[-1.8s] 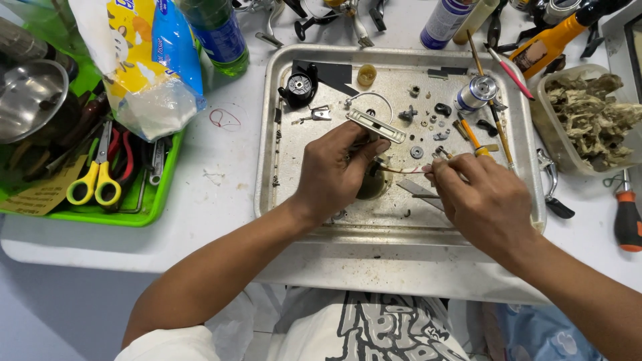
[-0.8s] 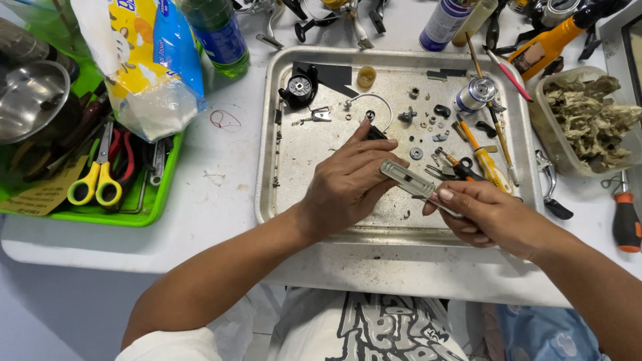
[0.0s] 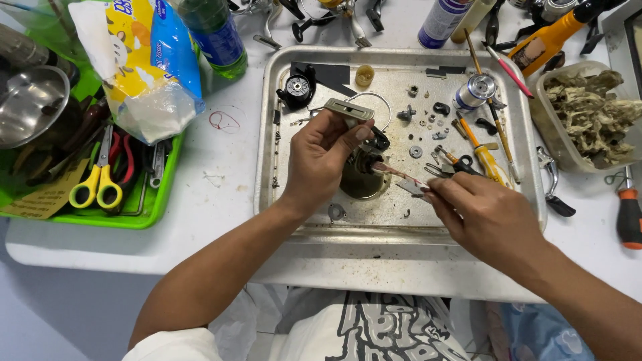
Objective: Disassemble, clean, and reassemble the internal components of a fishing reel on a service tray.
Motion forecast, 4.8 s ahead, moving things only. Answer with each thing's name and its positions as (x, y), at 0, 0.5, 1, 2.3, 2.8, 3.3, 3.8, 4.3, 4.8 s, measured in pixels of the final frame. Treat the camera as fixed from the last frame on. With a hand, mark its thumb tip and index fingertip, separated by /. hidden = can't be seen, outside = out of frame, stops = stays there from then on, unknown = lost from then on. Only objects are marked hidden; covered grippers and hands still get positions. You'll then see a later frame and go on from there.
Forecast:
black reel body with silver foot: (359, 142) (353, 142) (349, 147) (348, 150) (346, 151) (342, 151) (347, 150) stops
pink and white toothbrush: (415, 183) (431, 170) (421, 167) (404, 182) (393, 180) (398, 179) (398, 173) (400, 164) (410, 159)
left hand: (367, 135)/(366, 122) (336, 113)/(349, 111) (332, 127)/(349, 129) (320, 132)/(331, 140) (314, 129)/(344, 141) (305, 130)/(312, 135) (312, 130)/(318, 134) (320, 123)/(346, 133) (318, 123)/(352, 132)
right hand: (427, 197)/(431, 187) (445, 193)/(443, 178) (438, 188)/(437, 174) (418, 199)/(418, 189) (403, 199)/(402, 189) (415, 196)/(411, 190) (414, 187)/(413, 180) (414, 170)/(415, 159) (427, 170)/(430, 156)

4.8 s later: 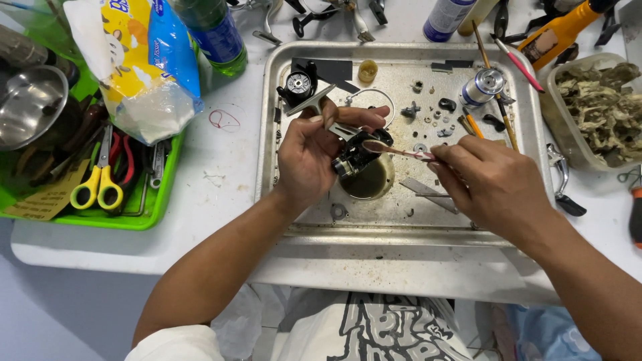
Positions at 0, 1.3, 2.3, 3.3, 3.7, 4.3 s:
pink and white toothbrush: (413, 154) (415, 168) (400, 181) (411, 170) (412, 165) (429, 182)
left hand: (317, 118)/(353, 128) (332, 132)/(351, 147) (340, 117)/(382, 140) (354, 128)/(396, 155) (355, 133)/(399, 154) (332, 112)/(378, 133)
right hand: (431, 166)/(434, 152) (431, 179)/(433, 170) (423, 191)/(427, 182) (428, 180)/(421, 170) (431, 175)/(424, 164) (443, 193)/(444, 178)

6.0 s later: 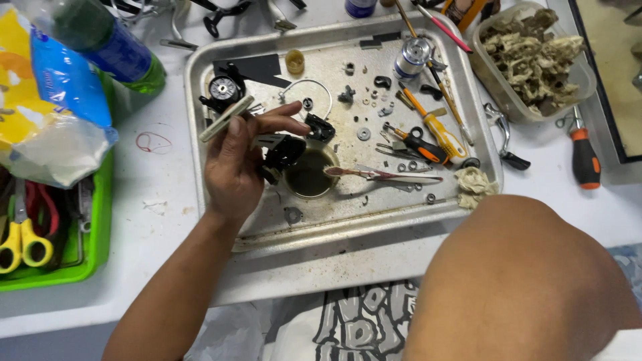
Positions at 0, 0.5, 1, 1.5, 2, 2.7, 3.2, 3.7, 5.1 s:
black reel body with silver foot: (273, 148) (241, 170) (219, 194) (291, 195) (269, 235) (323, 232) (314, 237) (188, 199) (228, 214)
black reel side cover: (320, 127) (320, 127) (320, 127) (320, 127) (320, 127) (320, 127) (320, 127) (320, 127) (308, 138)
left hand: (237, 119)/(285, 132) (225, 115)/(283, 130) (270, 169)/(301, 162) (329, 196)/(346, 165) (321, 222)/(317, 200) (336, 206)/(346, 186) (333, 200)/(350, 183) (241, 133)/(256, 125) (241, 160)/(230, 148)

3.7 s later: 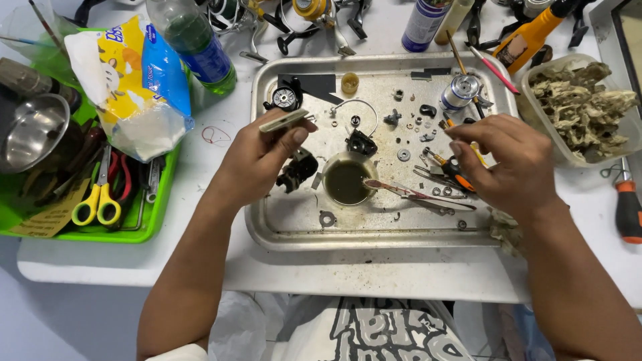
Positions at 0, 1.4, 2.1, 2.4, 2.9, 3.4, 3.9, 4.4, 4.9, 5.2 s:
black reel body with silver foot: (293, 160) (283, 198) (273, 208) stops
pink and white toothbrush: (416, 195) (416, 195) (416, 195) (416, 195) (416, 195) (408, 192) (410, 185) (394, 178) (387, 179) (385, 171)
black reel side cover: (361, 143) (360, 146) (360, 141) (363, 140) (366, 120) (338, 150) (337, 167) (344, 170) stops
left hand: (304, 132)/(315, 128) (290, 160)/(282, 148) (318, 148)/(311, 142) (335, 136)/(326, 136) (356, 132)/(348, 136) (332, 156)/(324, 165) (336, 167)/(326, 168) (337, 175)/(330, 169) stops
right hand: (450, 141)/(451, 133) (379, 162)/(375, 134) (375, 155)/(375, 133) (379, 154)/(379, 133) (379, 143)/(382, 117) (412, 206)/(417, 180) (423, 201)/(428, 186) (422, 183)/(416, 167) (413, 175)/(405, 168) (411, 175)/(401, 169)

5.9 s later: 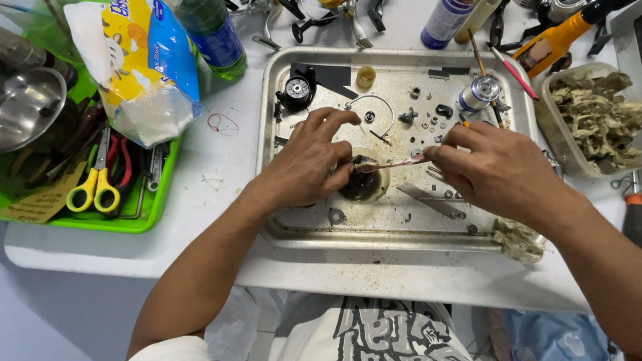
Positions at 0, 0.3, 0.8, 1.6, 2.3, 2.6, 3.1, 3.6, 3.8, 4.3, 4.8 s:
pink and white toothbrush: (407, 160) (410, 174) (409, 175) (414, 165) (411, 168) (408, 173) (404, 171) (405, 167) (403, 176) (404, 181) (405, 167)
black reel side cover: (360, 176) (359, 174) (360, 171) (355, 174) (354, 177) (356, 176) (362, 171) (364, 163) (364, 164) (365, 163) (370, 159)
left hand: (352, 172)/(339, 174) (349, 170)/(337, 169) (348, 168)/(338, 170) (345, 171)/(337, 172) (344, 172)/(336, 174) (345, 171)/(336, 172) (352, 167)/(342, 165) (353, 158)/(345, 161) (353, 159)/(343, 160) (354, 159)/(344, 156) (357, 163)/(347, 159)
right hand: (437, 171)/(429, 160) (439, 174)/(430, 162) (438, 175)/(427, 166) (443, 172)/(434, 160) (435, 172)/(428, 159) (432, 174)/(425, 161) (430, 171)/(426, 164) (428, 177)/(425, 164) (426, 185)/(421, 173) (429, 177)/(423, 171) (429, 174)/(421, 166)

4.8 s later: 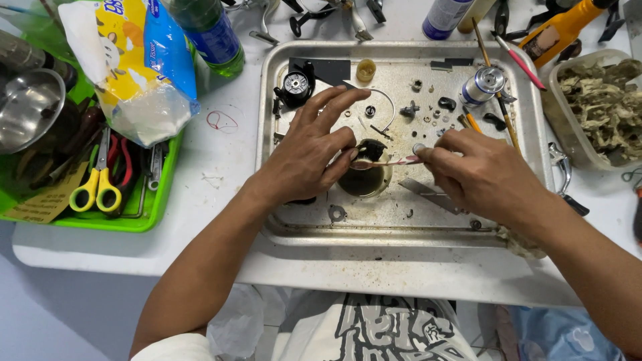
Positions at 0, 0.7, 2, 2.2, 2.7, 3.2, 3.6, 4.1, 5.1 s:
pink and white toothbrush: (405, 160) (405, 173) (403, 174) (404, 175) (413, 164) (403, 170) (410, 158) (405, 169) (417, 161)
black reel side cover: (368, 153) (363, 161) (361, 166) (361, 166) (357, 167) (363, 162) stops
right hand: (429, 168)/(420, 160) (434, 168)/(428, 165) (423, 185)/(429, 172) (422, 186)/(430, 174) (439, 171)/(433, 162) (433, 172)/(424, 163) (435, 166)/(430, 157) (431, 176)/(426, 165) (440, 169)/(434, 157)

